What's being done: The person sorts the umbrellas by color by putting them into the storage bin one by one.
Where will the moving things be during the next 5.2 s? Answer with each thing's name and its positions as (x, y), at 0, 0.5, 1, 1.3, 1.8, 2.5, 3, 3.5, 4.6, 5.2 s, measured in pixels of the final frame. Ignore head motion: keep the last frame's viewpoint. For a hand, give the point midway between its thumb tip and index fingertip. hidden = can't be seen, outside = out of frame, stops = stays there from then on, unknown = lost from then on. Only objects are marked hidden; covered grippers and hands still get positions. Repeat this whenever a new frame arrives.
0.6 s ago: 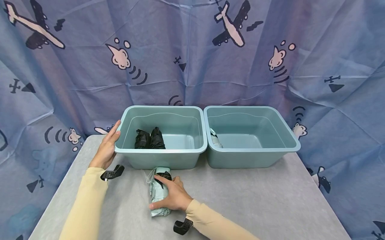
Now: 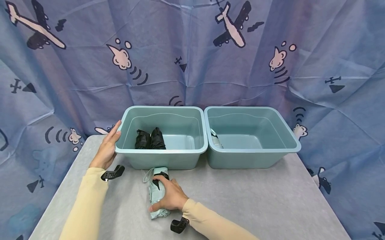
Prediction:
light blue folded umbrella: (159, 193) (162, 189) (172, 192) (178, 186) (195, 168) (227, 131) (234, 124) (231, 132) (226, 136) (223, 140)
right hand: (158, 193) (162, 187) (174, 187) (182, 181) (199, 164) (230, 129) (236, 121) (231, 130) (229, 137) (229, 137)

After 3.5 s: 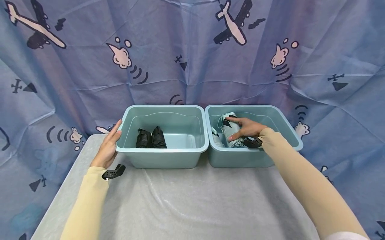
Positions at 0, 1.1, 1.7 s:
light blue folded umbrella: (232, 131) (228, 135) (224, 139)
right hand: (233, 128) (230, 136) (230, 135)

